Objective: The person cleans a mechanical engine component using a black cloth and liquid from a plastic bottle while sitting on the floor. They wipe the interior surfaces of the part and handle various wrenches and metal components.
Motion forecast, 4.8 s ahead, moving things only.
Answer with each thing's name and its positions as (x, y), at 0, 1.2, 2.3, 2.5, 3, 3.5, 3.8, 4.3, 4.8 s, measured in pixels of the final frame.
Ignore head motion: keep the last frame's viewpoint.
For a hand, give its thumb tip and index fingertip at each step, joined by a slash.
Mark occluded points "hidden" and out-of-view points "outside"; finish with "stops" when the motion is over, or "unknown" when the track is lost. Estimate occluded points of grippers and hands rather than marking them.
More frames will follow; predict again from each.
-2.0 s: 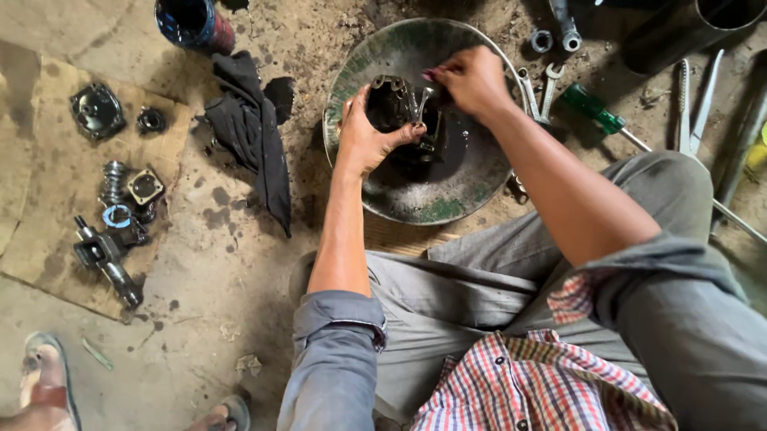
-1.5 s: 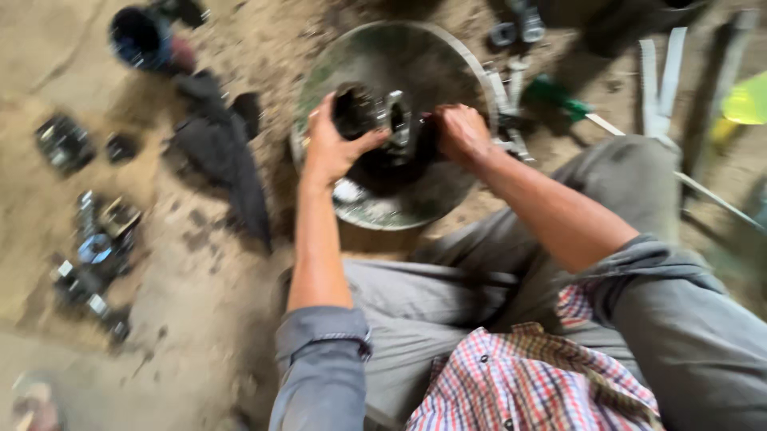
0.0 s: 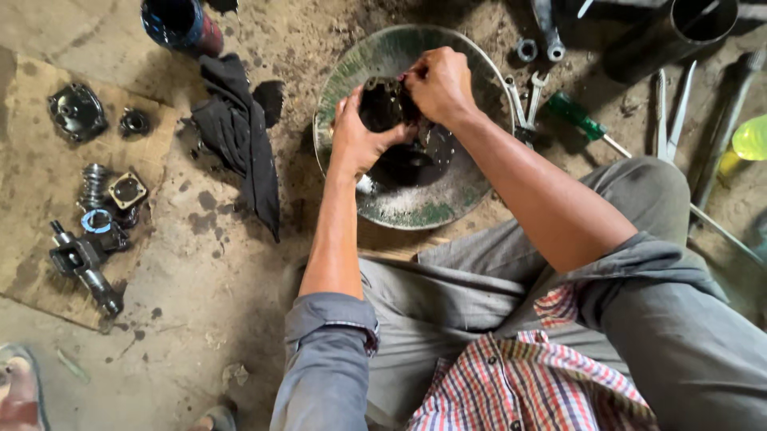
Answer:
small oily reddish rag: (406, 81) (415, 101) (417, 98) (419, 100) (438, 85) (446, 106) (451, 120) (436, 140) (427, 107)
right hand: (413, 74)/(416, 73) (414, 109)/(424, 100) (415, 97)/(415, 97) (415, 99)/(417, 99) (439, 87)/(438, 83) (447, 176)/(443, 168) (451, 127)/(450, 100) (444, 151)/(435, 135) (427, 113)/(432, 110)

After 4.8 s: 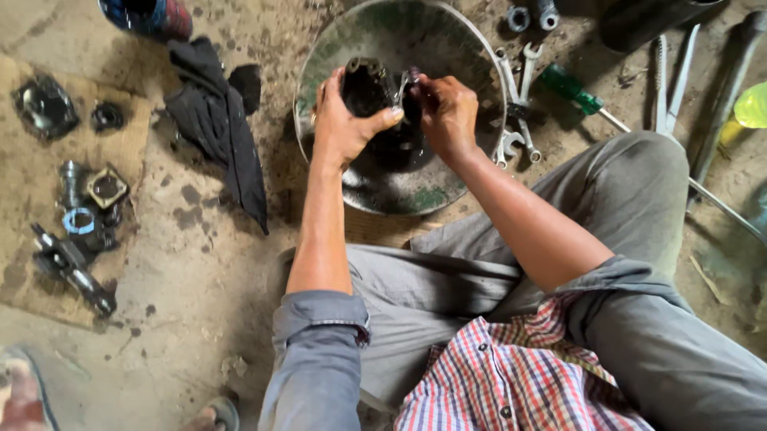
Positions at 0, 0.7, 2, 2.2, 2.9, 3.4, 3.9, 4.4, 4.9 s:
small oily reddish rag: (416, 81) (412, 107) (448, 113) (422, 108) hidden hidden (430, 128) (424, 114) (414, 128)
right hand: (417, 88)/(422, 85) (411, 100)/(408, 101) (455, 123)/(443, 110) (429, 123)/(425, 86) (431, 153)/(430, 118) (430, 159)/(430, 116) (438, 136)/(432, 133) (423, 112)/(429, 104) (418, 131)/(418, 120)

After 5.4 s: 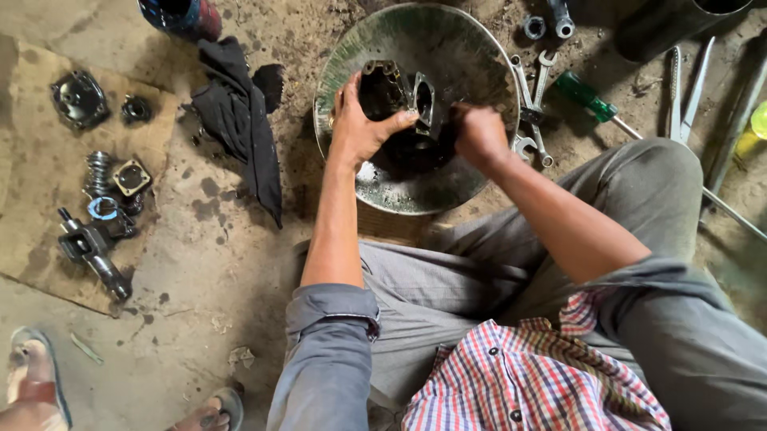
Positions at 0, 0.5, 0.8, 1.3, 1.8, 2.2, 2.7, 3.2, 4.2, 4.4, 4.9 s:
dark metal gearbox housing: (397, 99) (388, 102) (393, 101) (395, 107) (402, 110) (406, 100) (403, 91) (402, 82) (400, 86) (401, 85) (398, 92)
small oily reddish rag: (455, 116) (424, 79) (422, 69) (438, 113) (445, 97) (435, 78) (458, 70) (452, 73) (438, 79) (443, 76) (442, 106)
left hand: (412, 122)/(353, 74) (410, 117)/(350, 73) (413, 116)/(352, 66) (402, 116)/(360, 69) (391, 94)/(379, 83) (420, 132)/(373, 74) (431, 129)/(361, 70) (432, 108)/(360, 65) (423, 105)/(360, 62) stops
right hand: (457, 122)/(449, 118) (410, 76)/(425, 73) (427, 73)/(439, 59) (434, 120)/(435, 92) (444, 104)/(439, 85) (439, 89)/(420, 70) (457, 86)/(457, 67) (429, 172)/(425, 152) (443, 98)/(448, 88) (445, 95)/(452, 86) (450, 116)/(439, 82)

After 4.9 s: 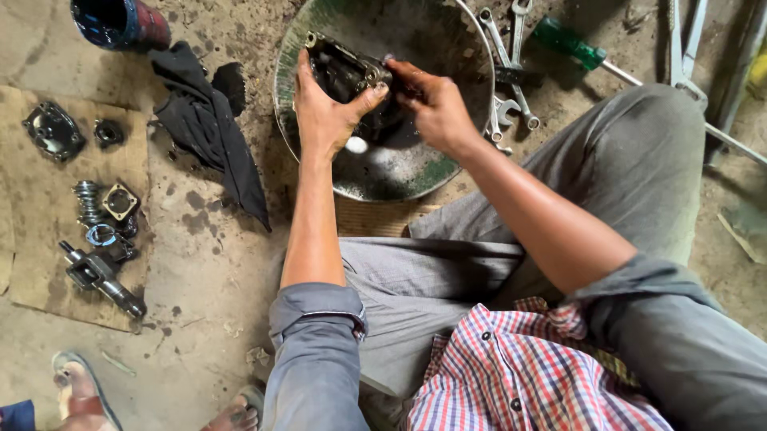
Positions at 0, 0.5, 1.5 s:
small oily reddish rag: (400, 86) (425, 80) (382, 89)
left hand: (381, 95)/(300, 50) (379, 86)/(296, 43) (356, 65)/(310, 71)
right hand: (411, 96)/(392, 61) (438, 112)/(418, 85) (374, 115)/(374, 93)

